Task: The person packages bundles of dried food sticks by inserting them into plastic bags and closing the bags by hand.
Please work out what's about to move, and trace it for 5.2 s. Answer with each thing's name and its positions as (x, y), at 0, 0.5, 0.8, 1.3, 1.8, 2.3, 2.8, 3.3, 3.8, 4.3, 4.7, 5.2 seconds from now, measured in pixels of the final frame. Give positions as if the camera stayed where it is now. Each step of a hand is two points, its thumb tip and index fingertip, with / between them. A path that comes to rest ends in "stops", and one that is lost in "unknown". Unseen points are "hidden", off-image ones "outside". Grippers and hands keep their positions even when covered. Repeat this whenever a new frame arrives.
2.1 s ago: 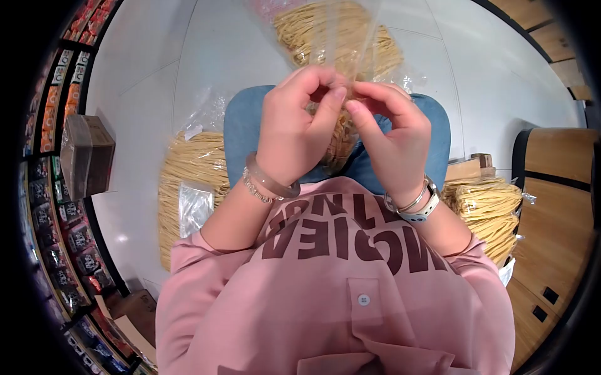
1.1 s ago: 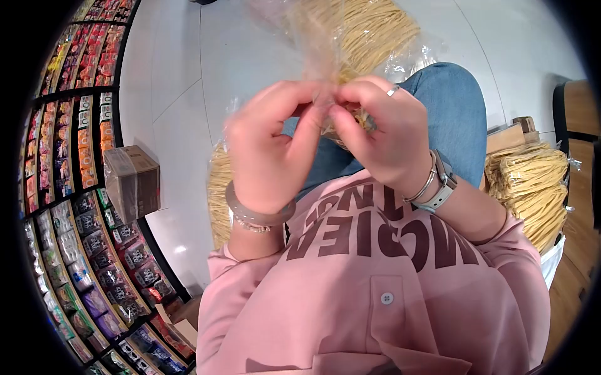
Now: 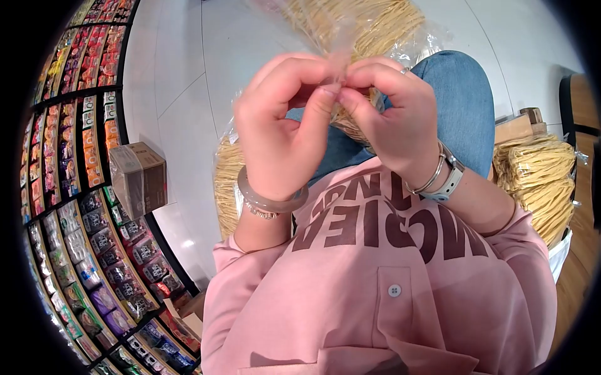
small clear plastic bag of dried yellow sticks: (349, 112) (363, 109) (354, 104) (359, 114) (359, 115) (361, 119) (362, 121) (360, 122) (348, 121) (346, 120) (350, 118) (356, 118)
left hand: (330, 83)/(331, 75) (348, 85)/(338, 58) (368, 98)/(354, 68) (379, 111)/(359, 83) (382, 110)/(367, 84) (382, 111)/(373, 90) (383, 111)/(376, 101) (377, 112)/(367, 98) (302, 37)/(354, 6) (316, 26)/(353, 33) (323, 20)/(343, 24) (353, 92)/(344, 76)
right hand: (340, 91)/(347, 84) (367, 78)/(371, 75) (382, 82)/(381, 77) (389, 99)/(386, 90) (393, 102)/(388, 88) (400, 101)/(395, 82) (396, 102)/(395, 87) (393, 103)/(395, 88) (396, 110)/(391, 99) (396, 115)/(394, 106) (398, 112)/(400, 104) (408, 94)/(413, 90)

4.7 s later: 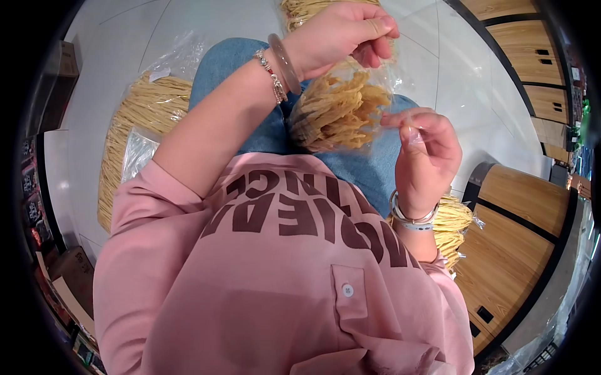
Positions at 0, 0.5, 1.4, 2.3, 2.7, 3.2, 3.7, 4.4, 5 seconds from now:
small clear plastic bag of dried yellow sticks: (342, 110) (366, 114) (363, 124) (365, 126) (364, 123) (367, 125) (365, 125) (360, 109) (367, 111)
left hand: (382, 21)/(387, 35) (390, 94)/(402, 79) (394, 121)/(400, 103) (388, 121)/(395, 109) (389, 122)/(395, 109) (392, 126)/(400, 109) (391, 123)/(400, 110) (351, 96)/(354, 85) (349, 94)/(345, 80)
right hand: (398, 130)/(405, 124) (413, 121)/(420, 121) (408, 126)/(408, 111) (406, 134)/(408, 114) (405, 130)/(411, 116) (411, 132)/(414, 124) (408, 130)/(413, 119) (381, 111)/(400, 80) (360, 110)/(372, 86)

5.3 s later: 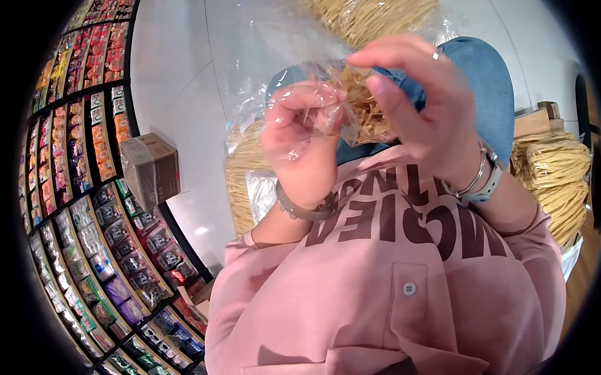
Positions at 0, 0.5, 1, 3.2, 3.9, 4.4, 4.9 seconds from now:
small clear plastic bag of dried yellow sticks: (361, 108) (369, 108) (366, 104) (366, 112) (361, 117) (358, 117) (365, 127)
left hand: (340, 109)/(323, 102) (353, 123)/(336, 119) (346, 115)/(331, 113) (358, 131)/(347, 129) (344, 127)/(332, 129) (340, 122)/(323, 116) (338, 129)/(324, 122)
right hand: (377, 82)/(362, 63) (320, 45)/(284, 48) (339, 19)/(321, 9) unknown

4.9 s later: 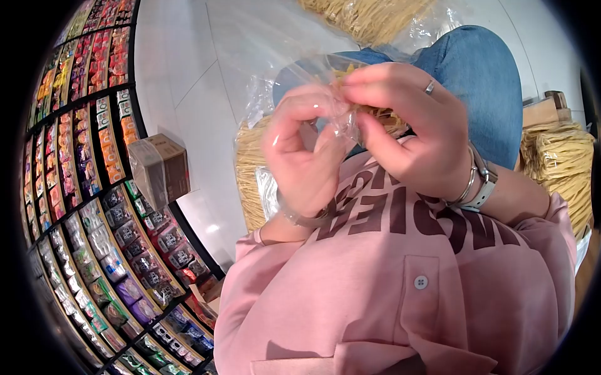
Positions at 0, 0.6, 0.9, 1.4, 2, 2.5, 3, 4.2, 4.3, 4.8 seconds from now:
small clear plastic bag of dried yellow sticks: (374, 114) (382, 115) (384, 109) (378, 113) (375, 117) (382, 114) (379, 94) (377, 111) (378, 112) (368, 116)
left hand: (347, 118)/(333, 110) (353, 122)/(339, 109) (355, 121)/(344, 105) (347, 116)/(327, 111) (351, 120)/(322, 119) (352, 105)/(336, 98) (392, 90)/(401, 57) (375, 12)/(391, 18) (374, 10)/(391, 17) (375, 38)/(377, 39)
right hand: (373, 110)/(358, 93) (365, 111)/(362, 102) (364, 108)/(361, 93) (361, 113)/(357, 93) (364, 114)/(356, 99) (365, 112)/(364, 101) (408, 79)/(408, 69) (430, 92)/(422, 81) (428, 88)/(424, 79) (420, 92)/(421, 84)

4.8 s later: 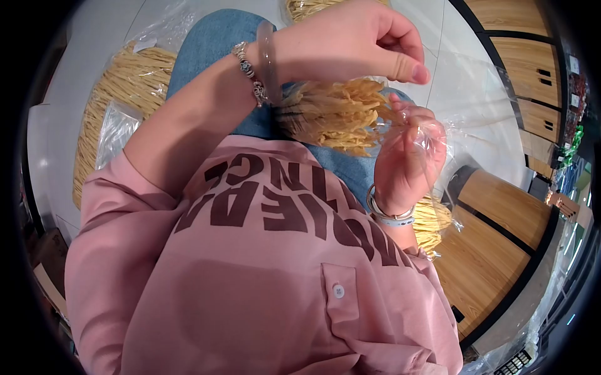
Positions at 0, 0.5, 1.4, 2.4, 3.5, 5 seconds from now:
small clear plastic bag of dried yellow sticks: (342, 114) (343, 117) (368, 133) (358, 133) (328, 99) (357, 144)
left hand: (425, 78)/(415, 76) (425, 64)/(418, 63) (391, 134)/(405, 116) (386, 129)/(397, 126) (379, 136)/(399, 137) (401, 103)/(397, 103)
right hand: (412, 132)/(410, 126) (412, 132)/(413, 122) (414, 137)/(418, 126) (399, 132)/(411, 117) (396, 146)/(411, 130) (414, 131)/(417, 116)

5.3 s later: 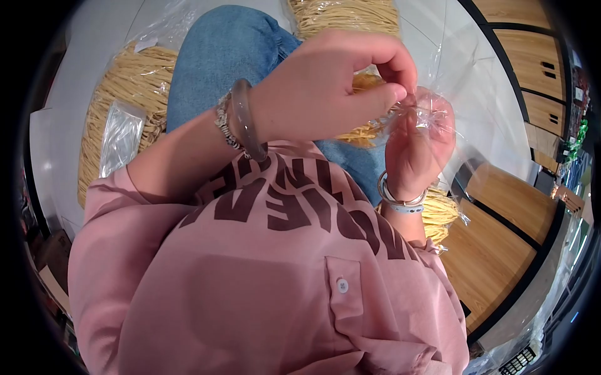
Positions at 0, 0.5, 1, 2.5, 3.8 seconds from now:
small clear plastic bag of dried yellow sticks: (359, 127) (344, 126) (344, 126) (350, 131) (365, 129)
left hand: (397, 94)/(400, 86) (407, 108)/(407, 93) (404, 103)/(395, 83) (407, 95)/(414, 82) (396, 95)/(395, 82)
right hand: (409, 111)/(417, 98) (410, 116)/(415, 104) (398, 109)/(402, 87) (395, 112)/(405, 92) (401, 109)/(411, 97)

